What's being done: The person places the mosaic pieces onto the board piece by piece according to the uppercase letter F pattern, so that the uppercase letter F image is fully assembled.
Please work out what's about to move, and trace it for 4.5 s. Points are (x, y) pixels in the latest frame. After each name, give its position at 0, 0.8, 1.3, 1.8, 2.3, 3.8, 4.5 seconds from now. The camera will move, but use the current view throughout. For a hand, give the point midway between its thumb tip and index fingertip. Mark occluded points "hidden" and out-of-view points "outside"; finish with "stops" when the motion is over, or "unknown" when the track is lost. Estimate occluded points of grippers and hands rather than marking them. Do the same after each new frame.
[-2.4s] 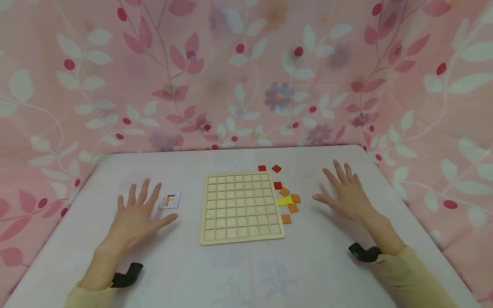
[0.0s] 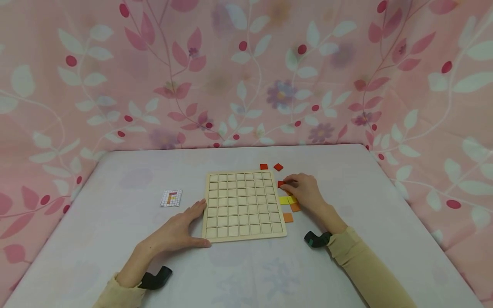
red square tile: (280, 184) (281, 183) (273, 178) (257, 178) (250, 181) stops
right hand: (281, 185) (281, 185) (274, 181) (257, 179) (250, 183) stops

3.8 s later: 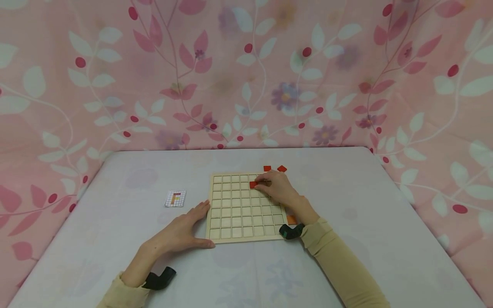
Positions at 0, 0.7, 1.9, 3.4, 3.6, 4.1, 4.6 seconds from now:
right hand: (253, 185) (253, 185) (285, 169) stops

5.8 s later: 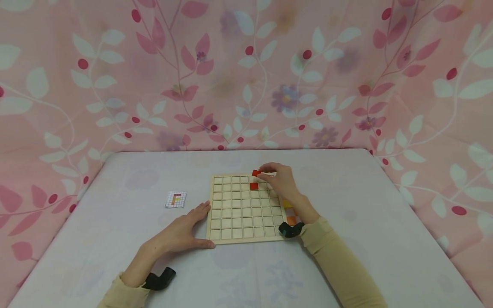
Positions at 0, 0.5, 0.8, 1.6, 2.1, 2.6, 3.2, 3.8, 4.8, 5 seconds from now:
red square tile: (257, 173) (247, 178) (247, 179) (244, 185) stops
right hand: (257, 173) (248, 178) (248, 179) (245, 184) (245, 185) (245, 185) (245, 185) (251, 176) (267, 167) (267, 166)

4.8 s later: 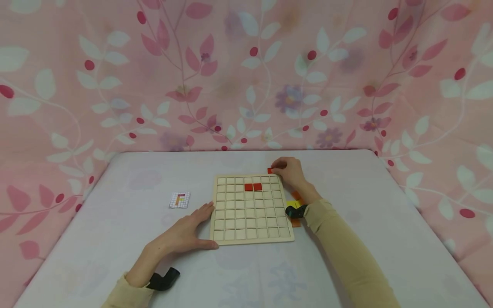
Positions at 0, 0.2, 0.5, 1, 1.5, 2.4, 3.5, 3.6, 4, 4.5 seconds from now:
red square tile: (270, 170) (271, 170) (270, 170) (273, 168) (276, 168) (277, 168) (262, 174) (260, 174) (253, 178) (243, 183)
right hand: (270, 167) (271, 167) (271, 168) (273, 166) (278, 167) (279, 167) (263, 173) (260, 175) (254, 177) (244, 182)

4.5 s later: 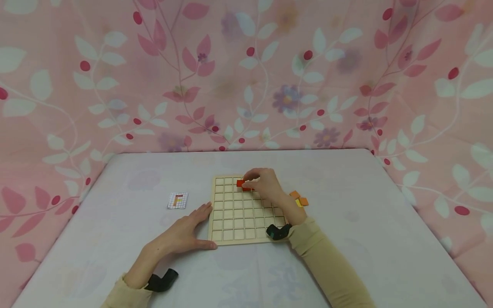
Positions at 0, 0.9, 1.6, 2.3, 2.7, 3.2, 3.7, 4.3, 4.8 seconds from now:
right hand: (241, 182) (237, 186) (237, 186) (237, 187) (237, 187) (246, 181) (278, 182) (302, 189) (306, 198)

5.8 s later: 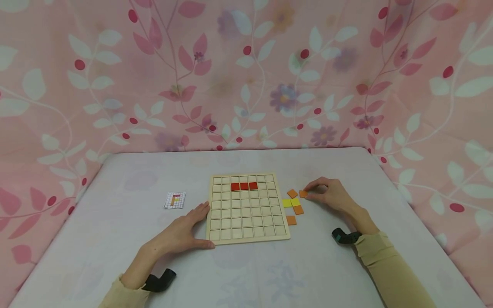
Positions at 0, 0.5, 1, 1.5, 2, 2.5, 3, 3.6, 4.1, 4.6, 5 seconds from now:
orange square tile: (303, 193) (303, 193) (297, 186) (270, 184) (245, 185) (237, 187) (236, 192) stops
right hand: (305, 195) (305, 193) (299, 186) (271, 183) (246, 186) (237, 188) (235, 192) stops

